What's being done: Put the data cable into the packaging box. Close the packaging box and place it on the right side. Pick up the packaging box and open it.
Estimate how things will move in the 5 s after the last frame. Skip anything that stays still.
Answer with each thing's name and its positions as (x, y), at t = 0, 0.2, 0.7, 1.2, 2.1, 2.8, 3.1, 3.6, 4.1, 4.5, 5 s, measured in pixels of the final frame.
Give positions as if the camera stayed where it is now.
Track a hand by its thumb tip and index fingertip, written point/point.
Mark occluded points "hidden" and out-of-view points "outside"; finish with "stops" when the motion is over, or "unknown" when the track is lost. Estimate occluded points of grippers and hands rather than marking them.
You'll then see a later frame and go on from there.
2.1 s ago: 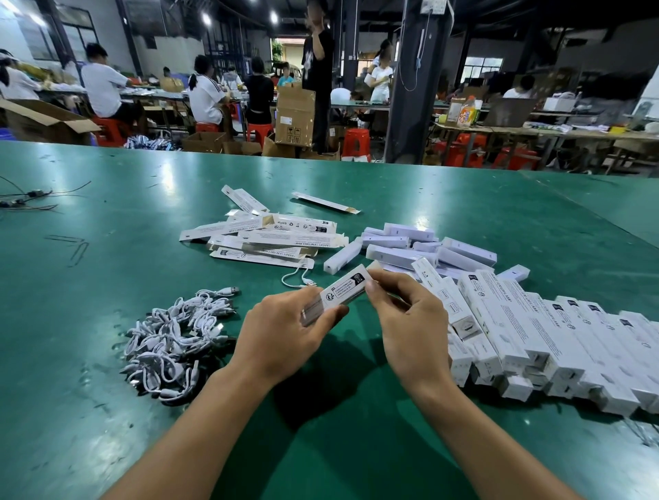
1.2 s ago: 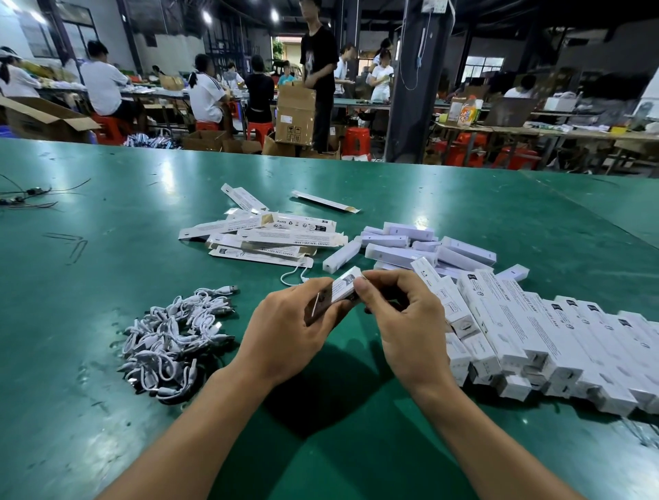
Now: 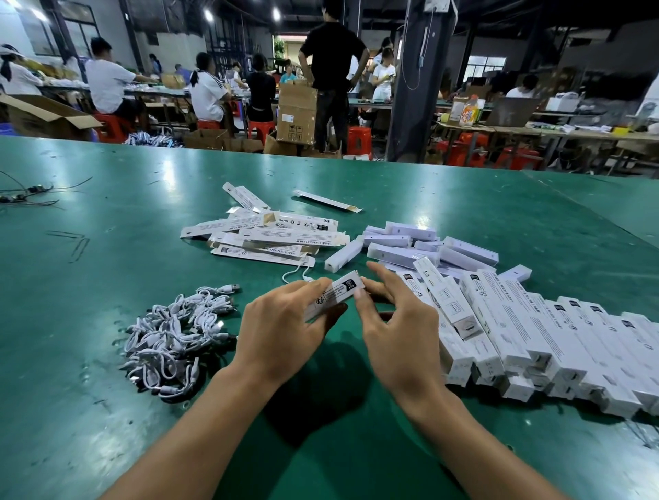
white printed packaging box: (334, 295) (332, 296) (324, 284) (383, 251) (478, 291) stops
white printed packaging box: (257, 243) (257, 243) (257, 243) (257, 243) (257, 243) (257, 243) (257, 243) (259, 253) (267, 254) (285, 248) (327, 229)
loose white data cable: (298, 274) (298, 274) (298, 274) (298, 274) (298, 274) (298, 274) (298, 274) (302, 269) (307, 262) (301, 285) (278, 280)
left hand: (345, 304)/(333, 281) (344, 304)/(332, 278) (323, 278)/(315, 272) (339, 293)/(342, 302) (332, 305)/(333, 304) (307, 290)/(310, 290) (309, 291)/(313, 292) (309, 296)/(315, 299) (294, 282)/(285, 278) (293, 279)/(303, 285) (280, 292)/(272, 265)
right hand: (358, 288)/(361, 266) (355, 289)/(355, 274) (316, 313)/(333, 263) (394, 272)/(391, 234) (350, 279)/(347, 268) (312, 270)/(309, 250) (309, 262)/(308, 258) (298, 270)/(301, 259) (324, 247)/(310, 245) (310, 277)/(309, 267) (356, 265)/(355, 257)

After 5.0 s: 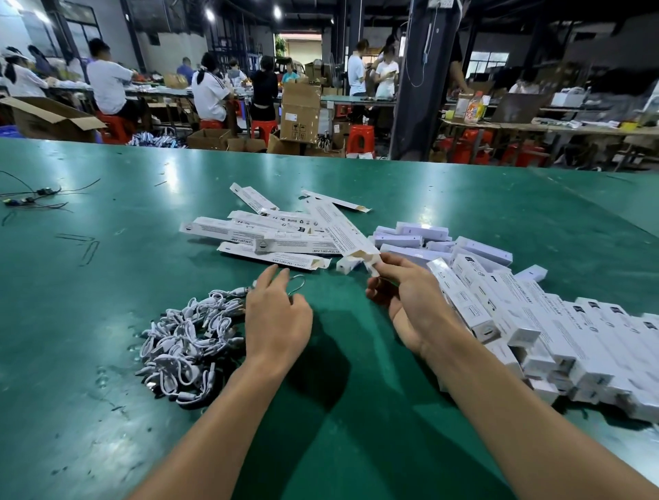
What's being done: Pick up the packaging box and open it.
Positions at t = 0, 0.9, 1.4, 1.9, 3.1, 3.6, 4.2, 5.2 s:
white printed packaging box: (340, 231) (317, 269) (312, 270) (311, 266) (313, 269) (321, 271) (323, 277) (334, 271)
left hand: (294, 296)/(286, 268) (331, 287)/(343, 290) (322, 295)/(331, 291) (336, 291)/(330, 289) (351, 286)/(346, 291) (343, 278)/(341, 289) (340, 273)/(348, 293) (353, 282)/(360, 299)
right hand: (371, 268)/(370, 259) (367, 306)/(362, 305) (420, 288)/(413, 289) (346, 320)/(357, 289) (359, 302)/(365, 309) (355, 305)/(356, 306) (353, 307)/(357, 292) (358, 303)/(360, 291)

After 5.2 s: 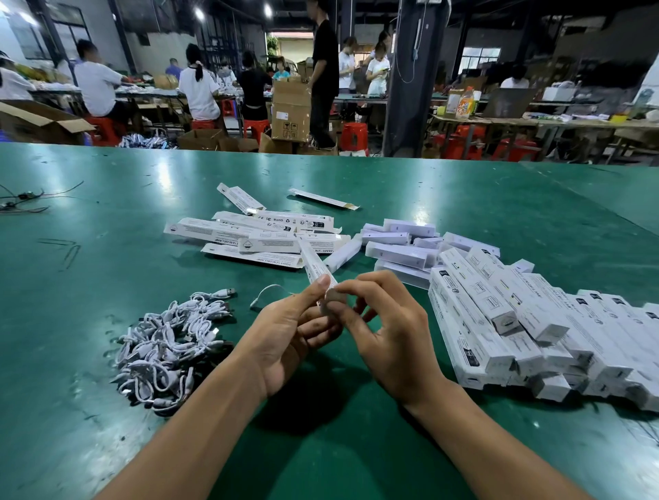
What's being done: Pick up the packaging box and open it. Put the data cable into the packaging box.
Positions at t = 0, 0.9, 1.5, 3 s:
white printed packaging box: (317, 270) (311, 270) (330, 278) (328, 290)
left hand: (331, 281)/(340, 298) (318, 267)/(338, 289) (326, 304)/(305, 292) (321, 308)/(312, 298)
right hand: (337, 303)/(339, 290) (335, 301)/(331, 293) (379, 289)/(385, 247) (427, 239)/(433, 226)

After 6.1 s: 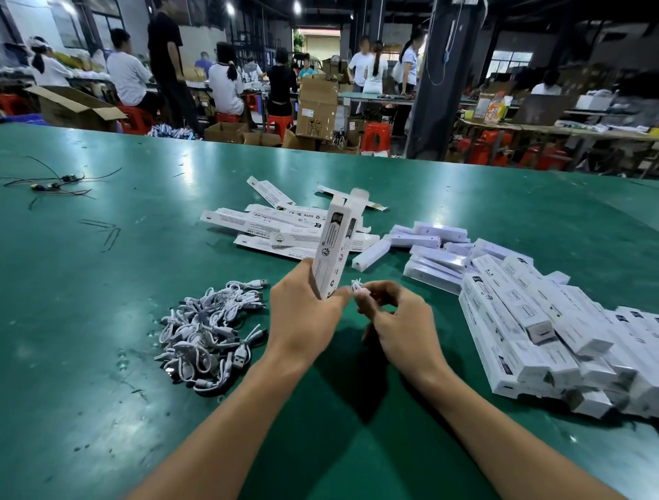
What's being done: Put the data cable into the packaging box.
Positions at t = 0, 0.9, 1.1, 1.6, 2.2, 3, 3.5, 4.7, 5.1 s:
white printed packaging box: (336, 245) (332, 284) (336, 280) (372, 285) (379, 301) (379, 301) (374, 296) (378, 292) (376, 297)
coiled white data cable: (359, 290) (369, 299) (374, 294) (444, 260) (429, 279) (424, 272) hidden hidden hidden
left hand: (349, 285)/(332, 275) (363, 299)/(363, 295) (371, 294)/(368, 292) (370, 304)/(350, 296) (374, 319)/(369, 294) (375, 321)/(369, 292) (367, 315)/(363, 288) (373, 312)/(367, 288) (374, 314)/(372, 289)
right hand: (356, 291)/(357, 293) (370, 309)/(368, 295) (376, 303)/(373, 293) (451, 259)/(452, 250) (435, 275)/(427, 258) (420, 276)/(426, 273) (412, 279)/(412, 279) (416, 278)/(407, 261) (414, 282)/(413, 280)

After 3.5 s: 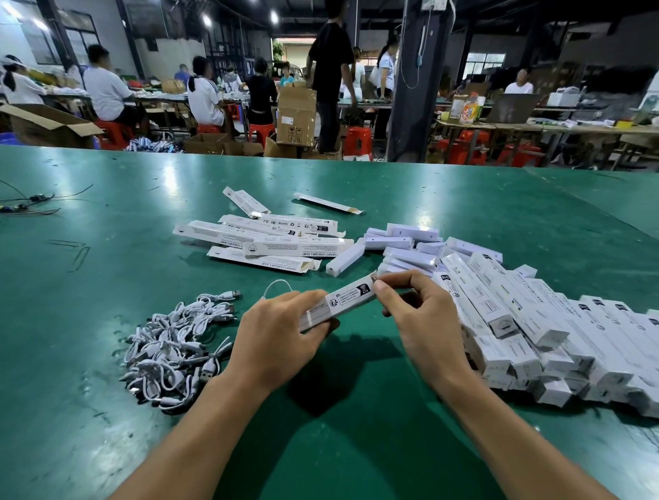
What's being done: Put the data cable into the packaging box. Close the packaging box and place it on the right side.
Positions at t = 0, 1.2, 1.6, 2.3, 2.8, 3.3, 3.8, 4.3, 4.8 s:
white printed packaging box: (340, 301) (343, 296) (341, 302) (339, 302) (343, 305) (340, 304) (342, 302) (353, 285) (380, 277)
left hand: (334, 320)/(329, 294) (338, 317)/(334, 293) (339, 319)/(337, 294) (335, 315)/(333, 289) (339, 318)/(336, 290) (338, 316)/(337, 289) (344, 318)/(348, 298) (350, 315)/(347, 284) (357, 325)/(362, 298)
right hand: (376, 282)/(375, 281) (380, 280)/(370, 264) (379, 284)/(377, 282) (373, 283)/(372, 278) (381, 282)/(376, 284) (375, 288)/(373, 276) (378, 285)/(374, 276) (362, 290)/(380, 265) (374, 276)/(384, 256)

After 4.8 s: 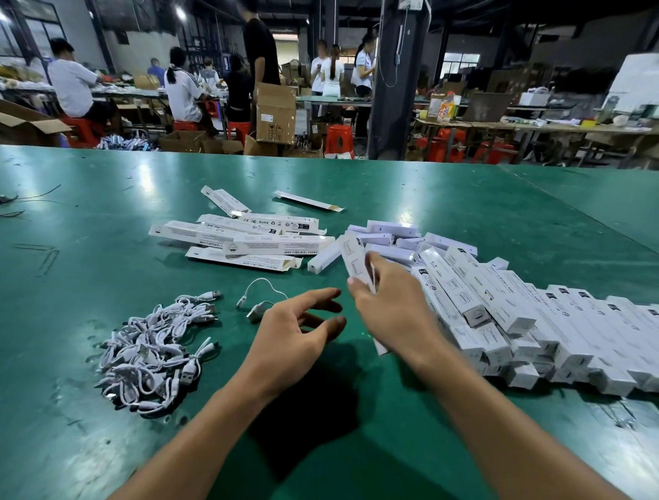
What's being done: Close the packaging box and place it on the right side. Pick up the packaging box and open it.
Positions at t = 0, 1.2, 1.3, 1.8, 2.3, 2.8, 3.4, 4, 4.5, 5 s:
white printed packaging box: (359, 273) (521, 291) stops
white printed packaging box: (243, 259) (243, 259) (238, 258) (241, 267) (294, 295) (296, 272) (298, 263) (287, 257) (304, 284) (301, 281)
left hand: (338, 321)/(342, 294) (300, 299)/(302, 288) (290, 295)/(290, 284) (281, 285)/(280, 282) (293, 284)/(289, 288) (317, 295)/(313, 294) (314, 282)/(303, 273) (313, 275)/(282, 269) (316, 277)/(298, 286) (312, 274)/(299, 284)
right hand: (354, 272)/(364, 252) (298, 288)/(301, 272) (290, 286)/(287, 262) (290, 285)/(294, 285) (321, 296)/(319, 306) (312, 324)/(314, 309) (325, 313)/(328, 298) (320, 315)/(321, 316) (329, 317)/(324, 309) (329, 317)/(324, 301)

